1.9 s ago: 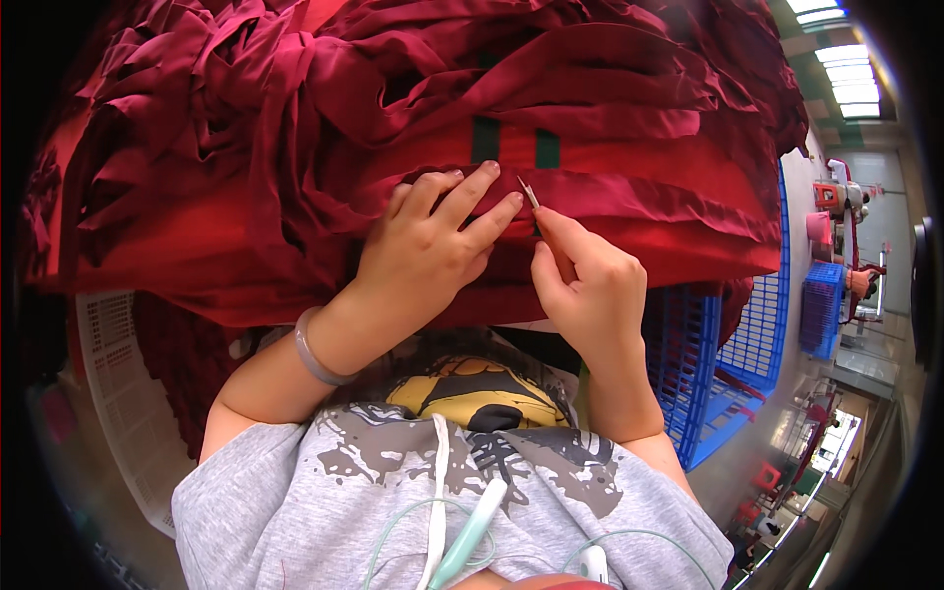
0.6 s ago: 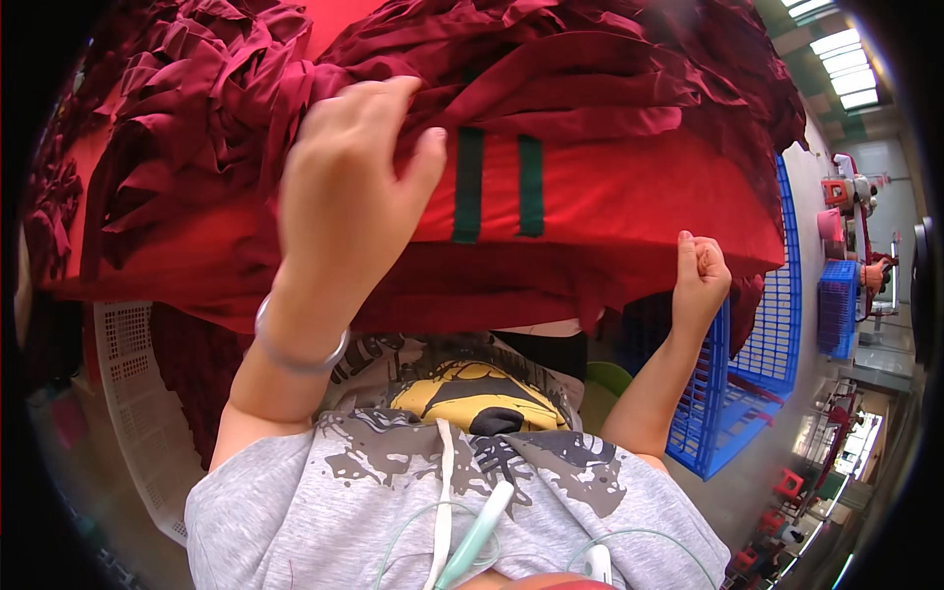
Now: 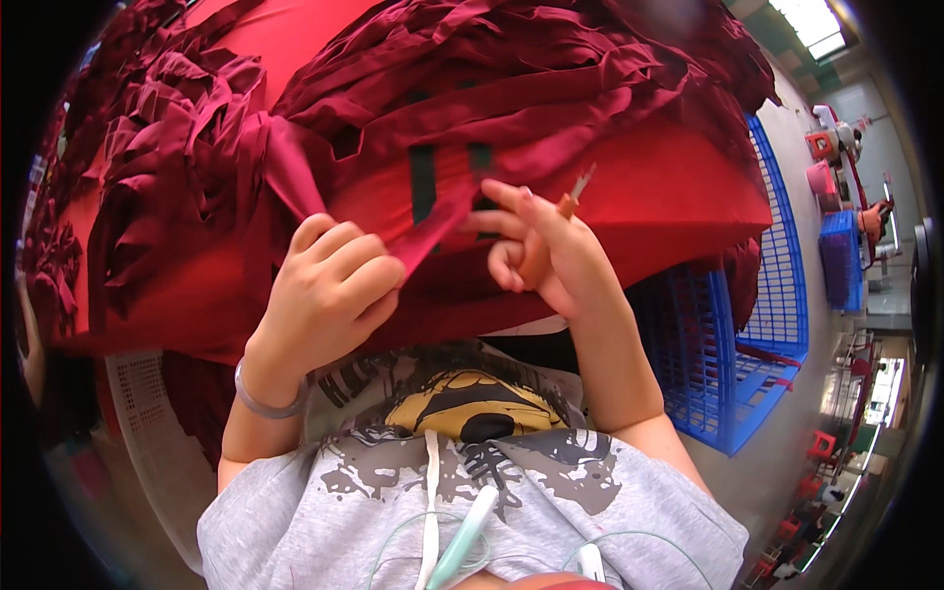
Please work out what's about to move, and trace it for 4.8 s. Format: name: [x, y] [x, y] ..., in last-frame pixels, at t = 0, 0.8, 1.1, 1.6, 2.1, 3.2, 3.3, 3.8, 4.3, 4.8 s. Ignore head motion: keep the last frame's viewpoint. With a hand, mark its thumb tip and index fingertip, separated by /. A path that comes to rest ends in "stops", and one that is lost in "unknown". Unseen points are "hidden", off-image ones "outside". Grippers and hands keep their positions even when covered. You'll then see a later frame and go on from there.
orange-handled seam ripper: [563, 209] hidden hidden [804, 232] hidden [532, 200] [516, 215] [484, 223] [480, 240] [468, 226]
burgundy satin strip: [435, 229] [465, 216] [491, 213] [497, 227] [503, 233] [495, 227] [493, 228] [509, 220] [504, 224] [498, 218]
left hand: [388, 286]/[386, 282] [311, 255]/[299, 255] [354, 218]/[345, 215] [367, 230]/[339, 249] [337, 221]/[324, 216] [447, 275]/[465, 222] [448, 278]/[467, 222] [451, 272]/[470, 219] [445, 286]/[454, 221] [442, 277]/[452, 220]
right hand: [526, 187]/[483, 190] [756, 159]/[740, 139] [786, 181]/[784, 170] [793, 205]/[792, 199] [770, 215]/[775, 207] [527, 224]/[533, 185] [517, 246]/[516, 203] [492, 255]/[486, 218] [494, 279]/[484, 239] [472, 256]/[474, 221]

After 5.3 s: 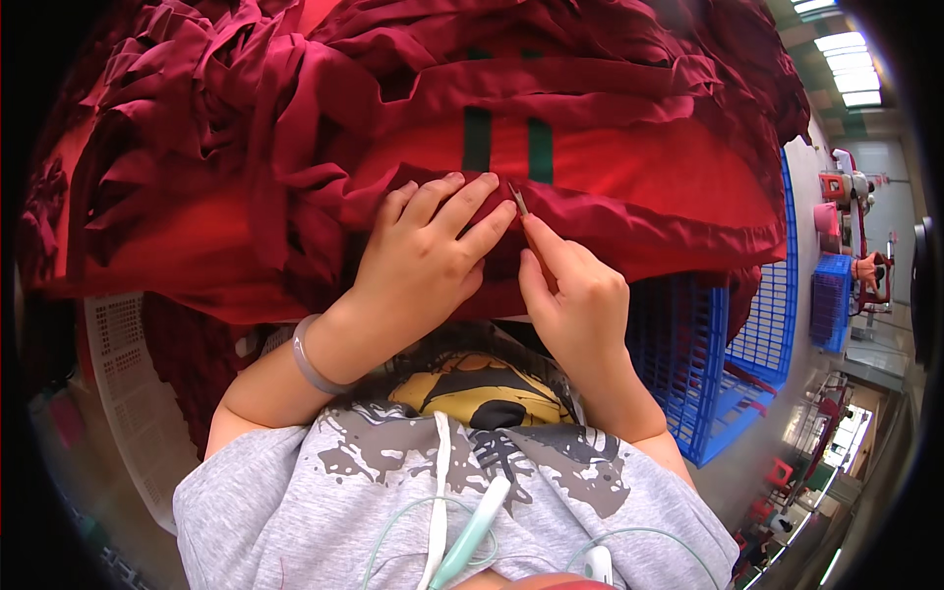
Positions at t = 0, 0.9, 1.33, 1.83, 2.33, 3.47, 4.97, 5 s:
orange-handled seam ripper: [527, 220] [504, 173] [594, 252] [631, 269] [669, 301] [801, 294] [676, 179] [658, 176]
burgundy satin strip: [540, 205] [508, 199] [522, 278] hidden hidden hidden hidden hidden
burgundy satin strip: [531, 105] [531, 105] [531, 105] [531, 105] [532, 97] [512, 257] [553, 195] [547, 195]
left hand: [467, 259]/[505, 207] [456, 254]/[496, 199] [481, 278]/[473, 270] [364, 146]/[362, 123] [451, 112]/[448, 112] [374, 242]/[340, 228] [471, 238]/[494, 194] [477, 238]/[500, 192]
right hand: [530, 254]/[532, 217] [520, 187]/[518, 171] [544, 250]/[551, 245] [587, 237]/[615, 277] [621, 264]/[629, 302] [795, 273]/[790, 271] [681, 209]/[689, 182] [648, 217]/[656, 174]

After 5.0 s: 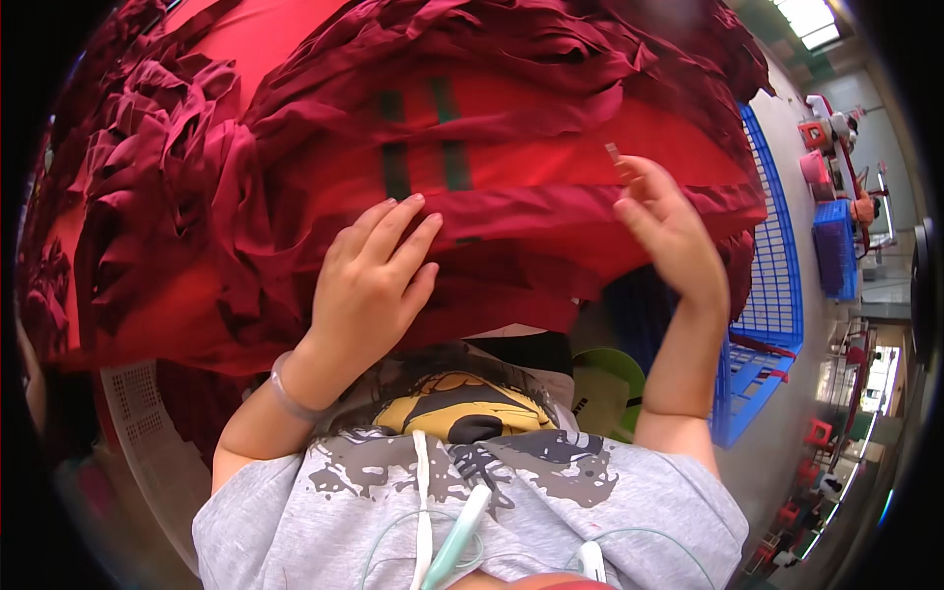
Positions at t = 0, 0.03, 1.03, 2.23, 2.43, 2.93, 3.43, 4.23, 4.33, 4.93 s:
orange-handled seam ripper: [621, 165] [596, 166] [492, 217] [461, 242] [452, 231] [464, 231] [480, 216] [513, 258] [552, 280] [588, 224]
burgundy satin strip: [494, 211] [489, 211] [468, 217] [472, 214] [476, 211] [476, 212] [461, 220] [456, 245] [455, 280] hidden
left hand: [417, 268]/[427, 223] [424, 266]/[435, 219] [435, 270]/[451, 217] [425, 270]/[436, 221] [426, 266]/[434, 222] [425, 270]/[445, 221] [424, 272]/[448, 224] [407, 275]/[418, 250] [362, 307]/[366, 290] [417, 150]/[406, 133]
right hand: [631, 194]/[637, 164] [592, 211]/[595, 165] [498, 243]/[497, 208] [471, 272]/[464, 236] [458, 261]/[457, 224] [473, 260]/[472, 225] [485, 252]/[483, 214] [507, 266]/[519, 251] [546, 293]/[557, 264] [579, 244]/[611, 285]

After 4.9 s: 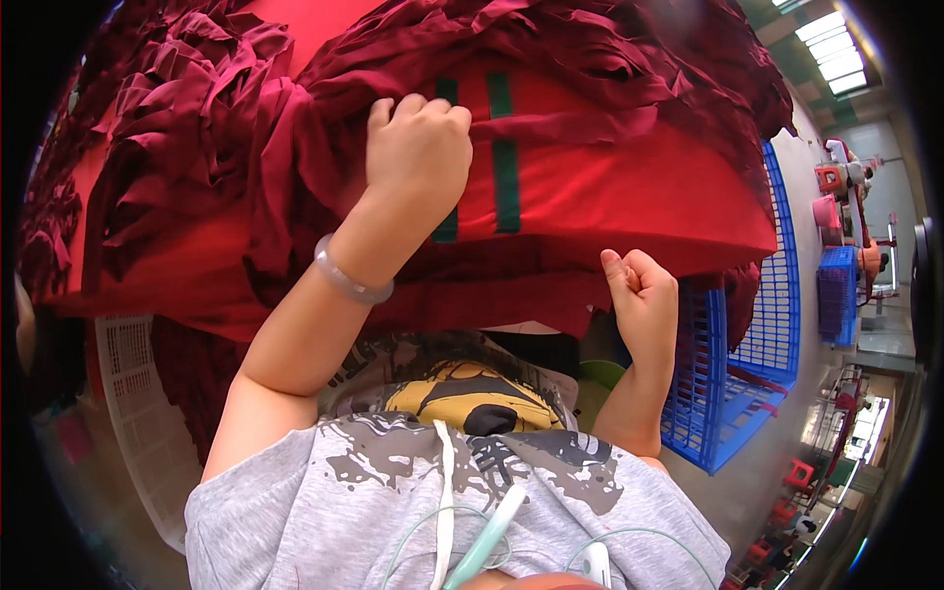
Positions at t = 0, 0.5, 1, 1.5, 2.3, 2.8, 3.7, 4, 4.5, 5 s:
orange-handled seam ripper: [615, 233] [648, 190] [790, 229] [758, 217] [633, 183] [509, 242] [566, 198] [499, 239] [513, 232] [514, 240]
burgundy satin strip: [504, 128] [506, 215] [519, 201] [533, 227] [521, 220] [529, 223] [518, 218] [519, 219] [505, 219] [521, 221]
left hand: [463, 140]/[454, 122] [356, 291]/[336, 279] [352, 219]/[334, 211] [399, 242]/[402, 212] [455, 272]/[469, 210] [469, 277]/[479, 215] [473, 274]/[488, 222] [472, 274]/[473, 222] [470, 271]/[481, 229] [467, 267]/[482, 233]
right hand: [604, 251]/[628, 294] [670, 141]/[631, 112] [784, 198]/[781, 191] [774, 233]/[780, 237] [620, 211]/[640, 164] [513, 280]/[514, 236] [557, 216]/[571, 188] [506, 275]/[506, 239] [516, 259]/[517, 223] [519, 271]/[518, 234]

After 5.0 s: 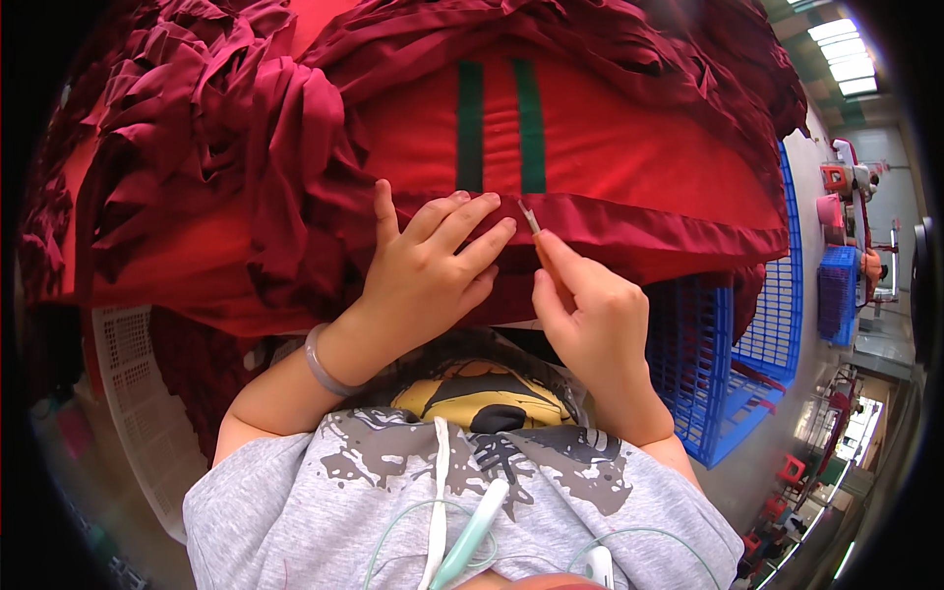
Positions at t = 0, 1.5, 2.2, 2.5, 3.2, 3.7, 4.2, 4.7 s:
orange-handled seam ripper: [538, 239] [640, 295] [638, 148] hidden hidden hidden hidden [517, 225]
burgundy satin strip: hidden hidden [535, 136] [528, 183] [550, 221] [556, 216] stops
left hand: [486, 264]/[504, 229] [430, 66]/[432, 19] [394, 263]/[402, 228] [324, 243]/[283, 200] [415, 185]/[370, 217] [399, 211]/[423, 198] [423, 228]/[450, 199] [468, 244]/[488, 206]
right hand: [543, 272]/[543, 233] [610, 256]/[631, 290] [650, 109]/[624, 114] [802, 194]/[799, 194] [806, 270]/[805, 268] [751, 217]/[753, 209] [773, 212]/[771, 219] [542, 263]/[536, 210]

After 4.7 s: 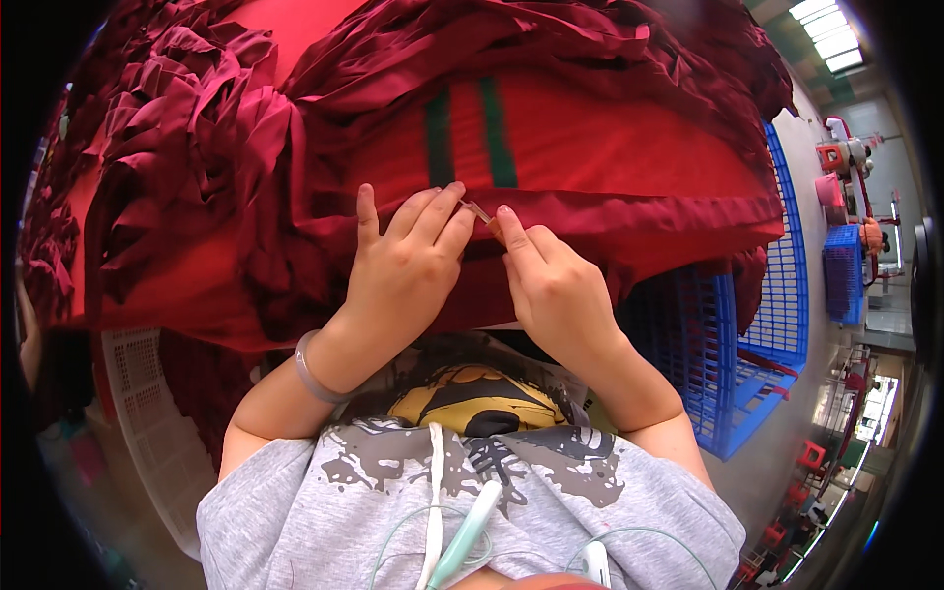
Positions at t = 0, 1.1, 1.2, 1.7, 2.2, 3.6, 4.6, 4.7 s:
orange-handled seam ripper: [493, 226] [495, 232] [489, 234] [502, 213] [499, 234] [509, 222] [558, 251] [566, 237]
burgundy satin strip: [531, 209] [519, 206] [519, 207] [522, 201] [517, 206] [478, 251] hidden hidden
left hand: [450, 248]/[464, 210] [460, 265]/[463, 207] [461, 265]/[462, 209] [462, 264]/[468, 210] [465, 265]/[476, 215] [436, 256]/[447, 219] [381, 278]/[398, 263] [371, 291]/[388, 276]
right hand: [520, 260]/[509, 209] [501, 267]/[500, 228] [495, 265]/[494, 229] [508, 242]/[508, 203] [509, 259]/[503, 224] [500, 236]/[502, 213] [529, 224]/[511, 268] [537, 201]/[511, 250]

